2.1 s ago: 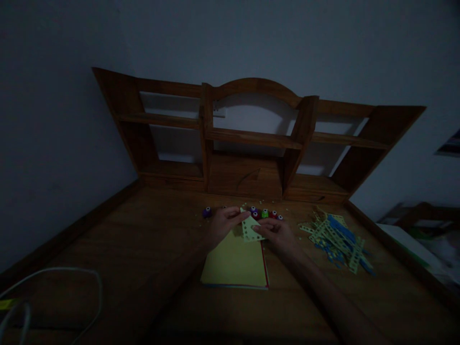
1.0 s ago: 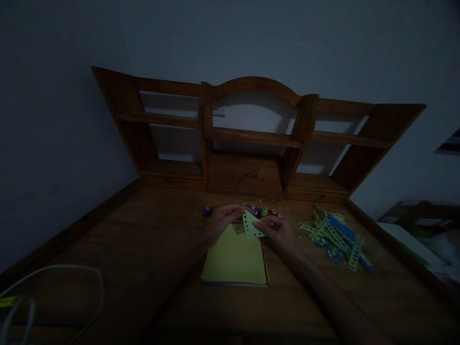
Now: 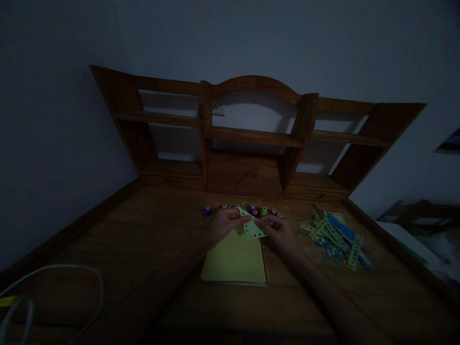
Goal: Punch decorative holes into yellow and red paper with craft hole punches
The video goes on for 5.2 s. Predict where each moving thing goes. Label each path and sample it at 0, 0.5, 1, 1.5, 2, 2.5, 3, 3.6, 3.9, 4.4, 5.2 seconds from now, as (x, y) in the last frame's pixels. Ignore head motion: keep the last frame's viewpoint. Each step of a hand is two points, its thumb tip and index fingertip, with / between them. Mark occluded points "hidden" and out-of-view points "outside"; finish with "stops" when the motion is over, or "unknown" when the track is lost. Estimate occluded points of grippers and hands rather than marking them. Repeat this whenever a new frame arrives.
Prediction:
left hand: (251, 218)/(250, 219) (252, 219)/(252, 219) (249, 215)/(250, 218) (249, 216)/(248, 222) (250, 217)/(246, 226) (254, 222)/(254, 223) (250, 217)/(248, 225) (254, 221)/(253, 222) (255, 222)/(252, 221) (253, 221)/(252, 222) (245, 210)/(246, 214)

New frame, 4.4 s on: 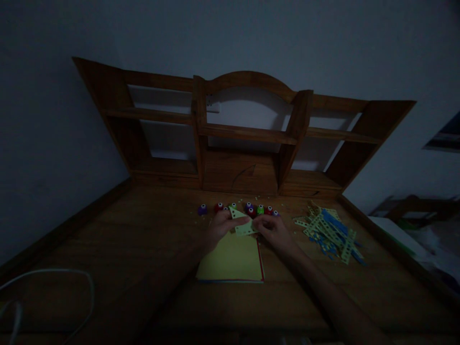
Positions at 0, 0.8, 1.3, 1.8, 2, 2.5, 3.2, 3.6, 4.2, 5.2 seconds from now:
yellow triangular paper with punched holes: (241, 224) (241, 222) (238, 218) (239, 219) (239, 218) (236, 215) (232, 210) (230, 209) (241, 209) (245, 218)
purple craft hole punch: hidden hidden hidden hidden hidden hidden hidden (276, 232) (273, 210) (258, 216)
left hand: (249, 219)/(248, 220) (241, 209)/(242, 212) (247, 217)/(247, 218) (235, 204)/(236, 206) (237, 204)/(238, 205) (242, 211)/(245, 214) (239, 208)/(234, 205) (239, 212)/(233, 203) (243, 211)/(243, 211) (247, 214)/(248, 216)
right hand: (256, 225)/(253, 228) (255, 224)/(252, 227) (254, 224)/(251, 227) (254, 224)/(251, 226) (255, 222)/(252, 225) (252, 222)/(250, 232) (268, 224)/(270, 220) (275, 235)/(276, 229) (273, 212)/(279, 212) (257, 222)/(257, 209)

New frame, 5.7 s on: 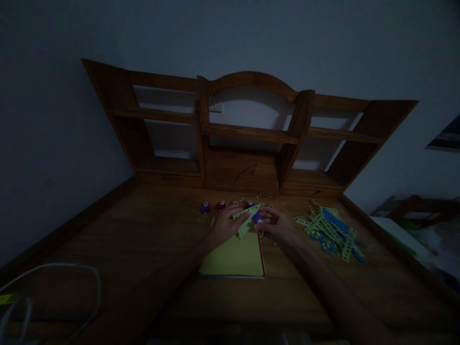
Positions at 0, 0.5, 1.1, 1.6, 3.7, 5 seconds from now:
yellow triangular paper with punched holes: (246, 219) (247, 225) (245, 226) (247, 225) (239, 204) (231, 194)
purple craft hole punch: (257, 218) (256, 220) (256, 221) (258, 219) (274, 202) hidden
left hand: (249, 214)/(250, 218) (251, 217)/(250, 224) (251, 216)/(250, 225) (251, 216)/(249, 223) (243, 207)/(240, 213) (233, 202)/(234, 204)
right hand: (257, 228)/(257, 212) (255, 230)/(257, 222) (254, 226)/(253, 219) (255, 223)/(255, 217) (281, 198)/(274, 196) (256, 212)/(254, 205)

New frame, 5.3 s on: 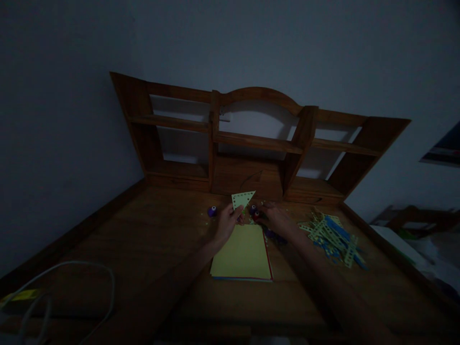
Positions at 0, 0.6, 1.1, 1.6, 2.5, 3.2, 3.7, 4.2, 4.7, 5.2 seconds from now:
yellow triangular paper with punched holes: (241, 200) (252, 206) (257, 211) (258, 213) (260, 214) (259, 215) (258, 216) (260, 218) (257, 218) (258, 221)
red craft hole punch: (257, 215) (275, 214) (269, 220) (264, 221) (265, 223) (266, 222) (266, 223) (267, 225) (264, 225) (264, 227)
left hand: (243, 206)/(242, 211) (254, 216)/(254, 215) (258, 220)/(258, 224) (255, 219)/(255, 228) (257, 224)/(258, 227) (258, 225)/(261, 227) (258, 226)/(260, 228) (261, 228)/(258, 237) (266, 228)/(265, 226) (272, 236)/(271, 226)
right hand: (258, 220)/(256, 210) (270, 219)/(274, 209) (263, 225)/(265, 215) (262, 226)/(264, 220) (263, 227)/(263, 223) (264, 226)/(265, 223) (264, 225)/(264, 222) (265, 226)/(266, 225) (263, 228)/(264, 229) (263, 232)/(266, 231)

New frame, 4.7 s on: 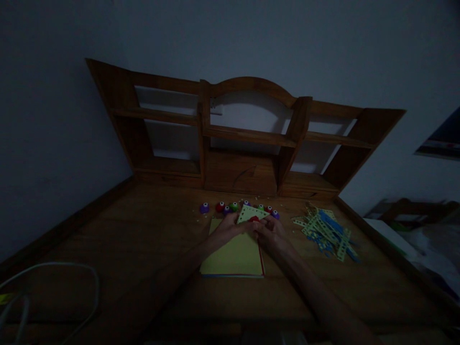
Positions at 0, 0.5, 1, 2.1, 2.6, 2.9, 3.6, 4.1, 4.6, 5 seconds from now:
yellow triangular paper with punched holes: (249, 214) (249, 216) (249, 215) (249, 212) (236, 204) (233, 206) (241, 207) (242, 207) (245, 202) (247, 203)
red craft hole punch: (254, 220) (253, 223) (253, 221) (253, 220) (255, 218) (267, 211) (267, 209) (269, 208) (259, 210) (255, 213)
left hand: (257, 224)/(256, 221) (262, 231)/(263, 222) (262, 231)/(260, 221) (252, 215)/(252, 222) (235, 200)/(243, 202) (232, 202)/(241, 202) (239, 203)/(247, 209) (239, 204)/(240, 217) (247, 211)/(246, 210) (246, 211)/(246, 212)
right hand: (254, 224)/(256, 224) (254, 228)/(258, 227) (254, 227)/(258, 226) (252, 224)/(253, 224) (260, 216)/(254, 215) (274, 204)/(264, 208) (275, 204)/(263, 208) (277, 203)/(263, 207) (258, 216)/(258, 211) (254, 220)/(253, 215)

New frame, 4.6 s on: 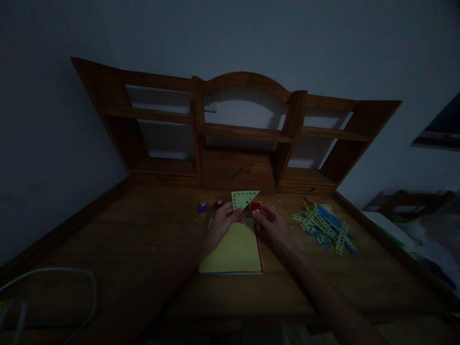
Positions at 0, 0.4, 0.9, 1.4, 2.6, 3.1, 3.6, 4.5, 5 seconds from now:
yellow triangular paper with punched holes: (242, 199) (244, 200) (249, 203) (253, 206) (257, 209) (250, 211) (250, 213) (248, 210) (249, 207)
red craft hole punch: (256, 207) (252, 211) (251, 214) (252, 213) (255, 215) (251, 220) (251, 221) (249, 219) (251, 217)
left hand: (244, 209)/(243, 208) (244, 209)/(244, 209) (243, 209)/(242, 218) (244, 215)/(245, 222) (246, 219)/(251, 222) (255, 223)/(256, 216) (261, 232)/(262, 221) (259, 226)/(258, 217) (247, 211)/(247, 220)
right hand: (255, 213)/(255, 208) (251, 217)/(251, 212) (249, 219)/(250, 216) (252, 217)/(252, 219) (252, 219)/(256, 218) (250, 223)/(257, 226) (249, 227)/(255, 226) (249, 225)/(250, 220) (248, 221)/(250, 221)

